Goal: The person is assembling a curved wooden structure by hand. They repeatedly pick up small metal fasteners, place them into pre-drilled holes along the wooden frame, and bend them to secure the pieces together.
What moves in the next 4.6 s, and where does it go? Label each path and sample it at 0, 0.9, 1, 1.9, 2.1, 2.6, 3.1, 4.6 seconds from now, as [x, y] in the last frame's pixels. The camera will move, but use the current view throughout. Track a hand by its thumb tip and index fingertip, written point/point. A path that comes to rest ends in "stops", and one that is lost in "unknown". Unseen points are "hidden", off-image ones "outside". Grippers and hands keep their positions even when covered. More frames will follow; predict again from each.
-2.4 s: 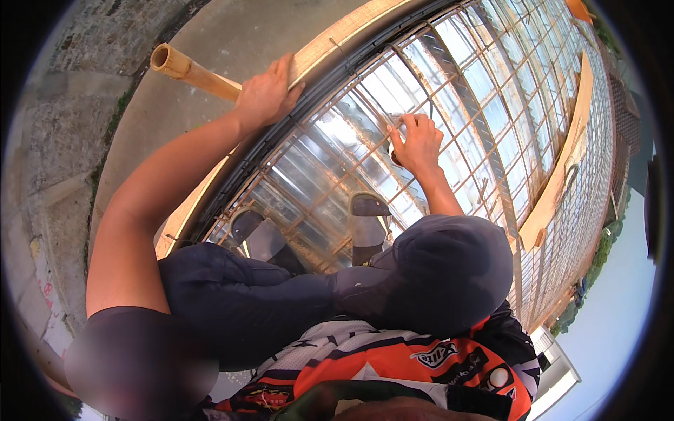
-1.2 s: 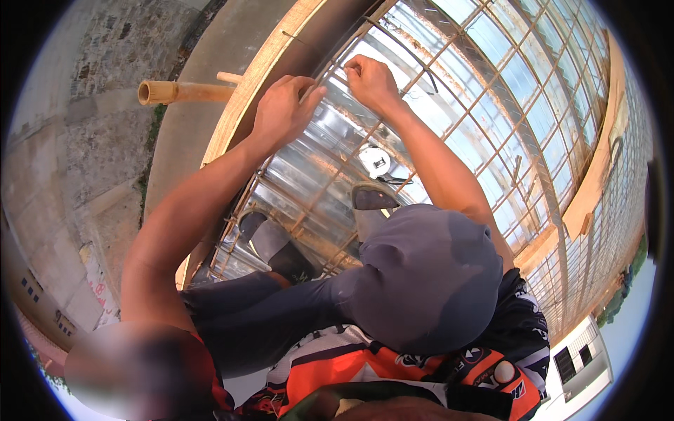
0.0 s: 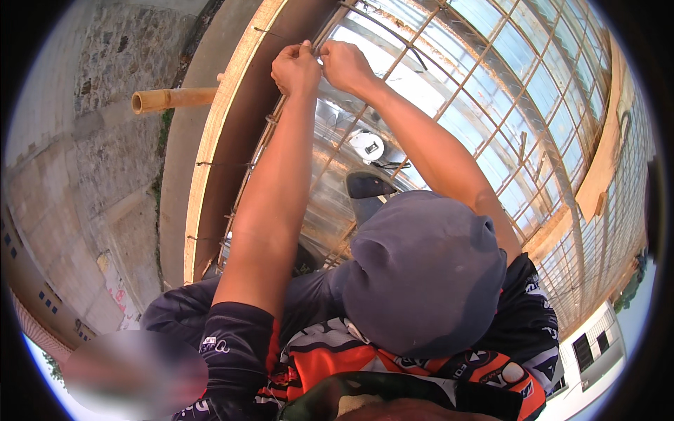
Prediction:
white and orange tape measure: [368, 146] [368, 146] [368, 146] [368, 146] [368, 146] [361, 147] [371, 146] [295, 110]
left hand: [307, 43]/[305, 51] [323, 51]/[309, 51] [323, 51]/[307, 49] [294, 48]/[261, 36] [277, 43]/[241, 28] [258, 53]/[236, 30] [272, 93]/[277, 88] [308, 146]/[310, 68]
right hand: [325, 58]/[323, 56] [328, 54]/[332, 50] [330, 52]/[335, 48] [348, 68]/[342, 65] [348, 64]/[344, 60] [371, 148]/[366, 134] [373, 159]/[375, 129] [273, 65]/[293, 74]

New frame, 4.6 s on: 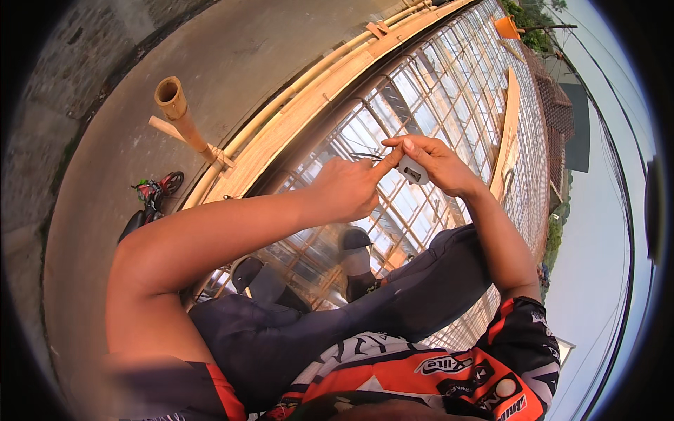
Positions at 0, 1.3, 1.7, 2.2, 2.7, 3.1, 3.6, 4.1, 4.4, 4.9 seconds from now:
white and orange tape measure: [413, 171] [416, 162] [421, 161] [455, 175] [462, 186] [437, 175] [416, 182] [436, 183] [434, 192] [433, 199]
left hand: [372, 196]/[394, 147] [399, 200]/[399, 173] [399, 203]/[402, 169] [414, 189]/[415, 170] [428, 178]/[425, 173] [377, 152]/[367, 157] [407, 184]/[392, 184] [336, 38]/[331, 50] [294, 97]/[273, 90] [281, 95]/[267, 105]
right hand: [403, 141]/[383, 146] [413, 173]/[405, 164] [416, 167]/[411, 159] [431, 164]/[429, 156] [436, 178]/[432, 169] [423, 181]/[418, 154] [405, 187]/[414, 158] [430, 156]/[423, 158] [419, 176]/[420, 184] [419, 188]/[423, 193]

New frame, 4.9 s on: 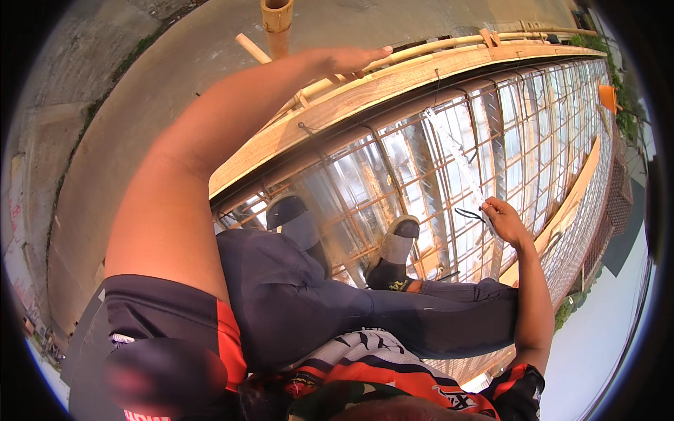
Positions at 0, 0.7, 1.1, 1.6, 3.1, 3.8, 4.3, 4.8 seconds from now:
white and orange tape measure: [492, 223] [472, 229] [454, 218] [433, 205] [442, 205] [441, 194] [441, 189] [443, 187]
left hand: [396, 52]/[372, 58] [397, 62]/[381, 78] [329, 61]/[326, 83] [319, 71]/[319, 84] [333, 96]/[320, 102] [318, 88]/[313, 100] stops
right hand: [484, 205]/[484, 212] [470, 220]/[469, 226] [454, 213]/[452, 214] [434, 202]/[432, 199] [440, 189]/[437, 194] [442, 183]/[439, 184] [443, 181]/[439, 179] [445, 180]/[442, 178]

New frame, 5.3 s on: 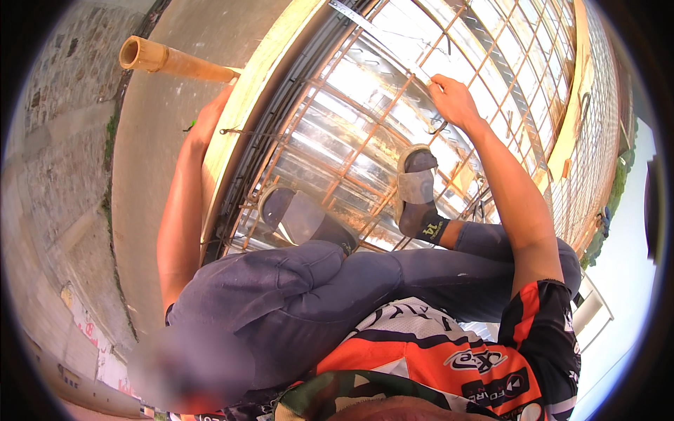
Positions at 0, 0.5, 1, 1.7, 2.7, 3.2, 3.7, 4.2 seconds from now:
white and orange tape measure: [435, 95] [435, 94] [437, 99] [444, 80] hidden hidden [458, 87] [458, 87]
left hand: [231, 81]/[244, 88] [234, 82]/[247, 84] [225, 85]/[228, 85] [199, 85]/[197, 85] [354, 18]/[341, 17] [358, 24]/[346, 19] [358, 13]/[350, 25] [342, 7]/[340, 20]
right hand: [432, 85]/[431, 85] [432, 85]/[431, 85] [433, 90]/[433, 90] [444, 83]/[452, 76] [380, 36]/[364, 30] [395, 41]/[385, 37] outside outside

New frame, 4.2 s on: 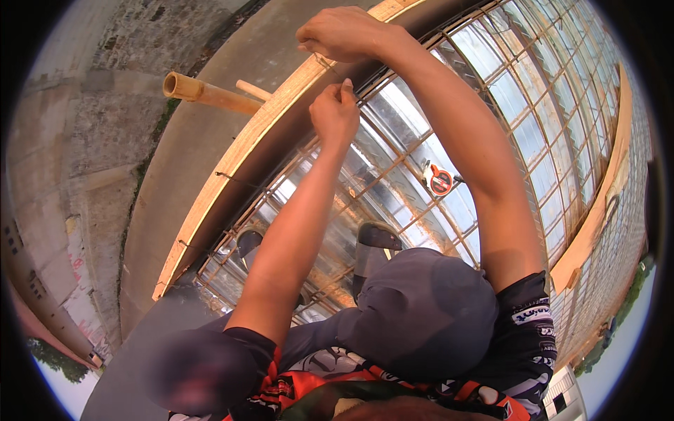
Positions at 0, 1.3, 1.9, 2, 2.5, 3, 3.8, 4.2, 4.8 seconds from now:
left hand: [347, 82]/[348, 94] [285, 63]/[276, 63] [279, 74]/[272, 77] [280, 74]/[272, 77] [280, 73]/[273, 75] [291, 69]/[283, 67] [318, 53]/[314, 51] [288, 65]/[291, 51] [240, 151]/[244, 135]
right hand: [304, 48]/[315, 46] [323, 87]/[328, 90] [342, 78]/[347, 82] [328, 84]/[334, 86] [304, 50]/[312, 44] [333, 51]/[342, 51] [331, 67]/[335, 67] [334, 79]/[331, 75] [318, 58]/[326, 52]

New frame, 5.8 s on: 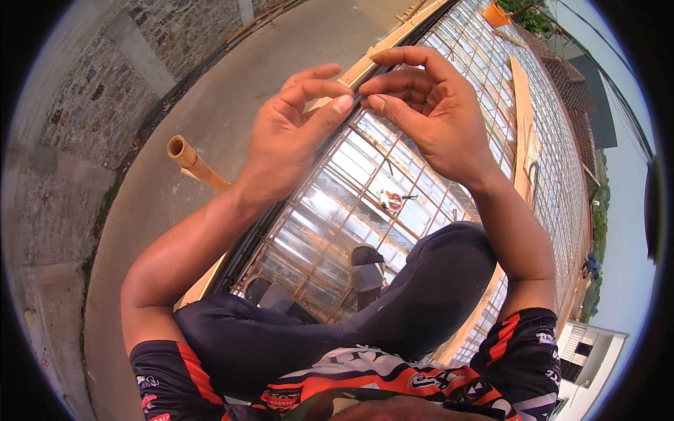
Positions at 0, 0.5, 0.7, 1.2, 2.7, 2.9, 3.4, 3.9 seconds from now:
left hand: [344, 108]/[350, 95] [362, 103]/[370, 100] [368, 106]/[374, 101] [374, 125]/[376, 85] [371, 129]/[398, 73] [370, 131]/[396, 76] [367, 133]/[393, 78] [366, 144]/[398, 84]
right hand: [376, 99]/[372, 63] [386, 103]/[402, 56] [392, 104]/[411, 57] [412, 99]/[442, 76] [398, 76]/[414, 57] [393, 79]/[416, 62] [398, 79]/[422, 67] [424, 86]/[440, 78]

